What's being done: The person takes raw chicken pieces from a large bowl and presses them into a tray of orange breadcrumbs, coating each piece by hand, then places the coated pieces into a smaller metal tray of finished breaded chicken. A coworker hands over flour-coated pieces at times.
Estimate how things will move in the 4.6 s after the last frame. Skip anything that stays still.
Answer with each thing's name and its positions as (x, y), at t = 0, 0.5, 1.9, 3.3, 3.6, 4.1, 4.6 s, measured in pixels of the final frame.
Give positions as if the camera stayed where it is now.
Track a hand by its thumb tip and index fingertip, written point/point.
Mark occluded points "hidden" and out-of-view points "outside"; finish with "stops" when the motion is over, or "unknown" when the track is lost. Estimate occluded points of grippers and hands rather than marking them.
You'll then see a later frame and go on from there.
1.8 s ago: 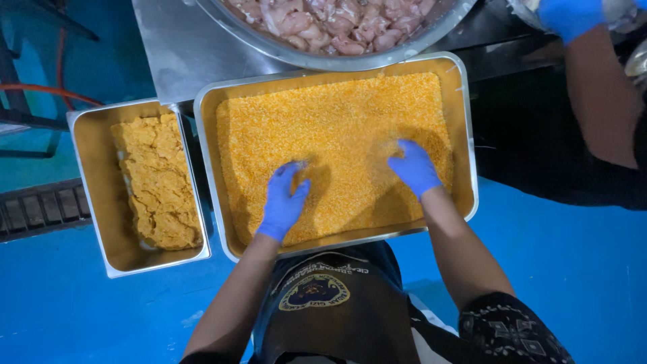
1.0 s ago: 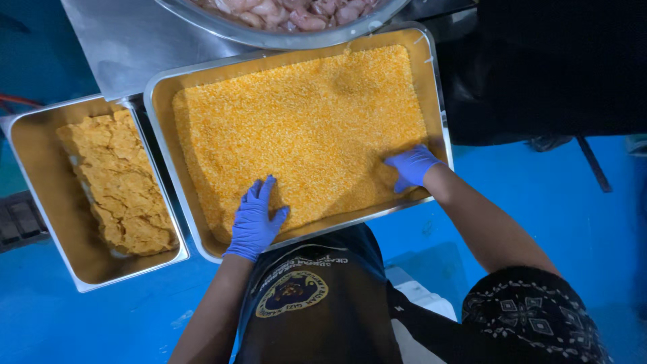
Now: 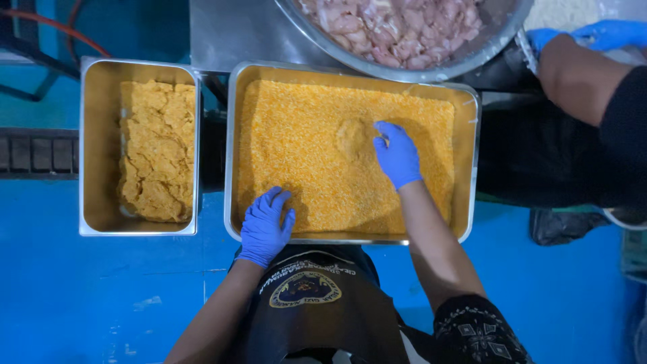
breaded chicken piece: (355, 138) hidden (340, 141) (353, 137) (273, 111) (74, 163) hidden
left hand: (292, 212)/(285, 192) (290, 214)/(284, 195) (284, 210)/(281, 198) (275, 209)/(272, 200) (259, 212)/(259, 201) (255, 211)/(255, 198) (259, 210)/(242, 180)
right hand: (371, 142)/(375, 126) (317, 160)/(336, 122) (316, 174)/(327, 141) (365, 135)/(374, 122) (279, 108)/(281, 96) (104, 141)/(108, 127) (312, 202)/(318, 202)

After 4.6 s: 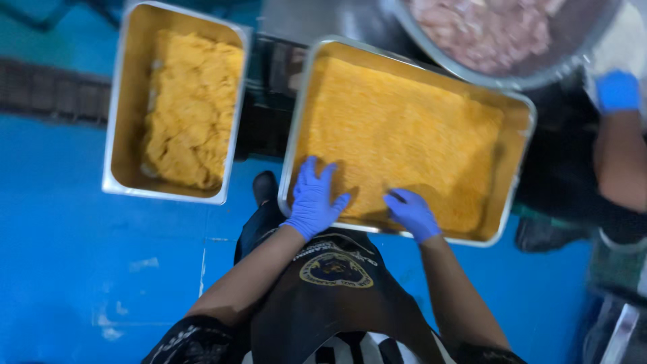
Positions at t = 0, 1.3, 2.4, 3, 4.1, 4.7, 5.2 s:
left hand: (345, 198)/(333, 167) (363, 197)/(348, 159) (371, 208)/(361, 177) (403, 176)/(396, 160) (434, 129)/(413, 118) (397, 111)/(376, 79) (418, 113)/(405, 108)
right hand: (386, 196)/(386, 196) (415, 182)/(428, 170) (419, 194)/(417, 190) (433, 181)/(426, 167) (452, 126)/(432, 130) (453, 92)/(454, 87) (428, 124)/(416, 121)

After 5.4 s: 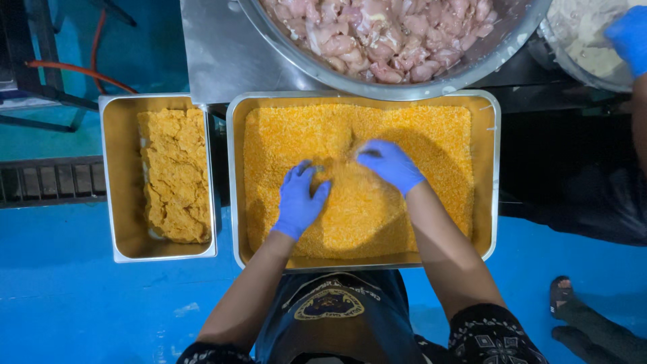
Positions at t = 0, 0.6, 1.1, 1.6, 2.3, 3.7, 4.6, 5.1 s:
breaded chicken piece: (337, 138) (332, 140) (330, 226) hidden hidden (129, 227) hidden hidden
left hand: (329, 185)/(317, 166) (338, 237)/(327, 193) (266, 252)/(258, 218) (245, 263)/(244, 232) (250, 261)/(249, 237) (242, 261)/(239, 239) (302, 268)/(308, 242) (289, 268)/(295, 247)
right hand: (357, 157)/(356, 151) (333, 155)/(344, 134) (338, 227)/(351, 210) (276, 237)/(309, 206) (301, 245)/(316, 212) (134, 218)/(140, 207) (367, 235)/(358, 219) (387, 217)/(382, 209)

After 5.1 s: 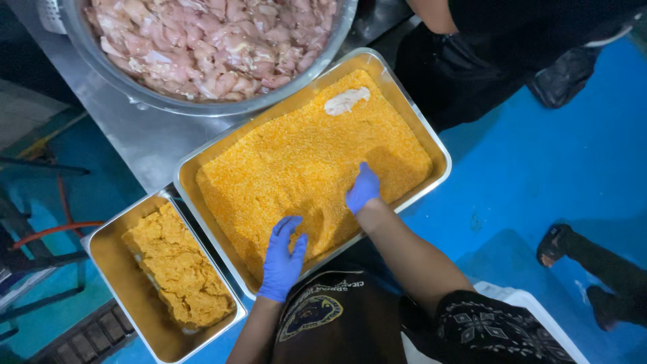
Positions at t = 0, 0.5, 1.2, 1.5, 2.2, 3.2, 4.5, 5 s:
left hand: (305, 238)/(299, 219) (288, 243)/(289, 241) (282, 256)/(282, 249) (285, 343)/(279, 304) outside outside (263, 273)/(259, 262) (255, 285)/(253, 275)
right hand: (365, 160)/(359, 158) (324, 162)/(339, 144) (334, 173)/(338, 159) (331, 220)/(332, 206) (328, 195)/(335, 185) (335, 170)/(338, 160) (275, 206)/(272, 172) (291, 182)/(289, 172)

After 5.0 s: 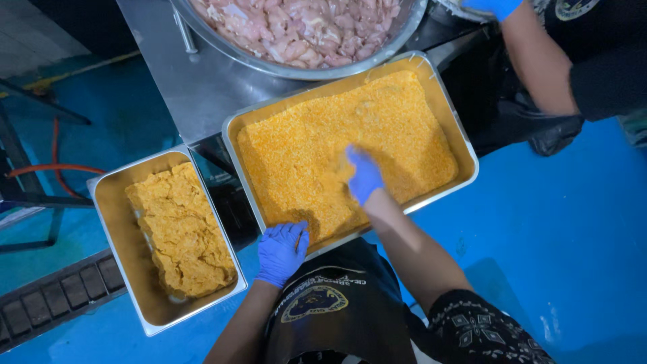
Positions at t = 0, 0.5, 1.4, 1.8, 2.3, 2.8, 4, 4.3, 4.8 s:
left hand: (305, 234)/(303, 224) (299, 241)/(298, 233) (300, 248)/(299, 239) (300, 247)/(300, 237) (302, 244)/(302, 235) stops
right hand: (351, 146)/(348, 138) (305, 205)/(311, 172) (397, 149)/(402, 140) (418, 163)/(419, 156) (338, 222)/(349, 191) (409, 152)/(415, 140) (403, 186)/(400, 176) (416, 170)/(415, 163) (387, 124)/(391, 113)

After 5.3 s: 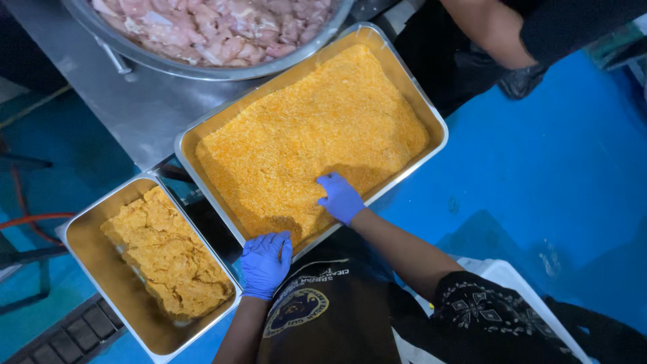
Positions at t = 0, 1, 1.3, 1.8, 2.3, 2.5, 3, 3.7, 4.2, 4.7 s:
left hand: (289, 244)/(287, 235) (312, 202)/(298, 181) (324, 186)/(329, 175) (369, 131)/(373, 125) (307, 158)/(296, 142) (318, 159)/(308, 144) (311, 160)/(299, 146) (316, 195)/(309, 181) (354, 172)/(350, 153) (308, 205)/(304, 197)
right hand: (317, 201)/(318, 179) (311, 178)/(316, 171) (337, 170)/(335, 162) (385, 118)/(379, 117) (320, 155)/(322, 144) (325, 145)/(315, 144) (320, 149)/(317, 143) (319, 183)/(319, 173) (370, 146)/(369, 135) (275, 172)/(269, 167)

